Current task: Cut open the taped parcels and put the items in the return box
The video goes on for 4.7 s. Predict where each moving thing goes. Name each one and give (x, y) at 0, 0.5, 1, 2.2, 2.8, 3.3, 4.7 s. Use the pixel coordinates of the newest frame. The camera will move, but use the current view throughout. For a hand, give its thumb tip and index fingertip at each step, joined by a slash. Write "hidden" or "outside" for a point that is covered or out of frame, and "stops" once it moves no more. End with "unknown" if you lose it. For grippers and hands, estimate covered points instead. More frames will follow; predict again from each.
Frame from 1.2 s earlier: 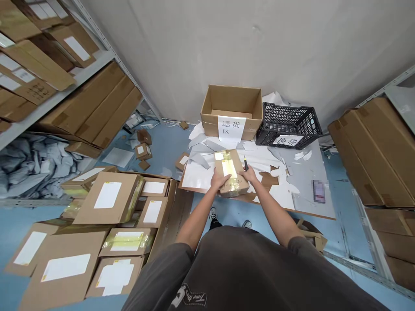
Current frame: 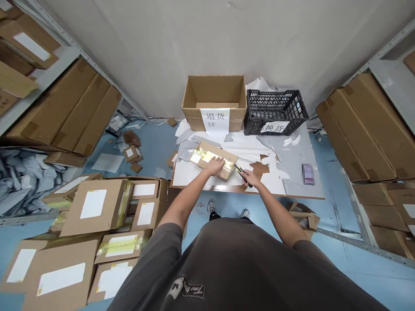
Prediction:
black and yellow utility knife: (242, 173) (240, 173) (240, 177) (242, 170) (242, 168) (248, 169) (251, 171)
left hand: (219, 179)/(226, 164) (220, 178)/(224, 163) (219, 178)/(224, 164) (226, 163)/(225, 154) (226, 164)/(225, 156) (225, 165)/(225, 156) (214, 167)/(202, 167)
right hand: (238, 172)/(242, 176) (236, 171)/(241, 175) (234, 174)/(240, 177) (241, 172)/(241, 168) (242, 171)/(242, 167) (245, 171)/(247, 169) (251, 168)/(253, 173)

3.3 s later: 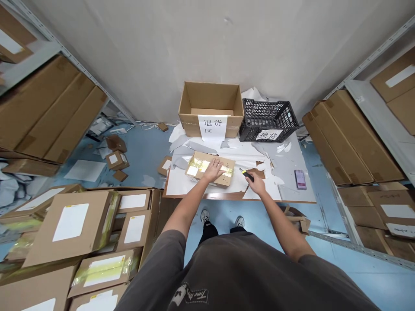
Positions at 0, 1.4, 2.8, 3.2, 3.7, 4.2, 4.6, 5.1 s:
left hand: (224, 171)/(223, 162) (212, 174)/(200, 174) (197, 180)/(193, 168) (206, 183)/(206, 173) (207, 185)/(207, 179) (211, 184)/(210, 180) (219, 183)/(210, 174) (232, 184)/(216, 172)
right hand: (245, 177)/(246, 175) (249, 174)/(251, 179) (219, 174)/(227, 162) (224, 170)/(227, 159) (234, 169)/(242, 161) (207, 176)/(203, 167) (224, 168)/(222, 159) (227, 170)/(228, 161)

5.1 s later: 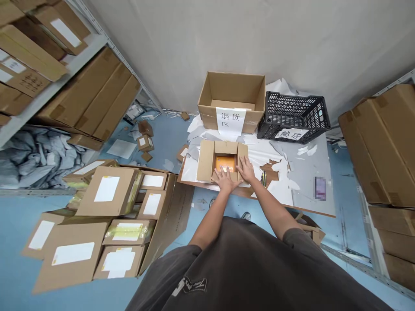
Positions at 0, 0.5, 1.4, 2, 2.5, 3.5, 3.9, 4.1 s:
small cardboard parcel with yellow tape: (223, 163) (225, 162) (229, 167) (226, 165) (223, 163) (194, 161) stops
orange book: (224, 163) (220, 164) (222, 166) (224, 167) (248, 161) (244, 172) stops
left hand: (241, 181)/(226, 167) (240, 182)/(225, 169) (235, 184)/(223, 174) (216, 178)/(207, 170) (208, 168)/(199, 157) (191, 169)/(186, 161) (235, 183)/(232, 177) (231, 181)/(228, 176)
right hand: (237, 167)/(240, 158) (226, 162)/(225, 158) unknown

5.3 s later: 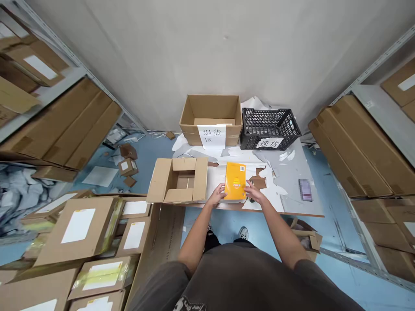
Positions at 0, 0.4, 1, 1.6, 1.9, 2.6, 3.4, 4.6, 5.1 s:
orange book: (235, 181) (230, 174) (230, 170) (230, 174) (232, 174) (230, 171) (232, 173) (249, 161) (229, 128)
left hand: (228, 194)/(227, 185) (219, 193)/(215, 172) (238, 187)/(232, 170) (219, 188)/(219, 168) (219, 188)/(219, 168) (223, 188)/(220, 166) (221, 188)/(219, 166) (243, 180)/(231, 159) (217, 138)/(211, 125)
right hand: (244, 189)/(244, 179) (244, 187)/(242, 172) (237, 187)/(236, 170) (245, 184)/(244, 172) (246, 186)/(246, 174) (241, 181)/(242, 170) (248, 185)/(248, 177) (264, 180)/(262, 168) (239, 141)/(241, 133)

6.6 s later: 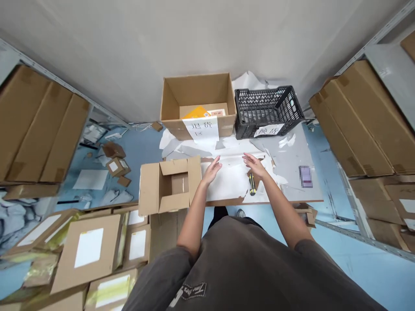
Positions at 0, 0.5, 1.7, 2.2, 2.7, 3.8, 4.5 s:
small cardboard parcel with yellow tape: (171, 185) (171, 185) (178, 186) (186, 188) (281, 183) (298, 240) (298, 240)
left hand: (222, 165)/(220, 156) (223, 196)/(219, 187) (171, 216)/(171, 203) (173, 213)/(176, 215) (256, 211)/(257, 211) (382, 283)/(388, 280) (296, 220)/(296, 204)
right hand: (243, 161)/(242, 155) (241, 190)/(240, 182) (180, 196)/(185, 188) (201, 206)/(200, 199) (282, 217)/(280, 214) outside (327, 224)/(337, 208)

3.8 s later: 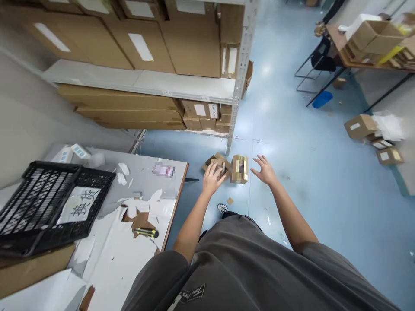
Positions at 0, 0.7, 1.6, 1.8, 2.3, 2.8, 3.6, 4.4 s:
larger cardboard parcel with white label: outside outside outside outside outside outside outside (108, 299)
left hand: (224, 176)/(223, 170) (152, 245)/(131, 244) outside outside outside outside outside outside
right hand: (251, 169)/(251, 159) (167, 210)/(151, 201) outside outside outside outside outside (141, 280)/(117, 278)

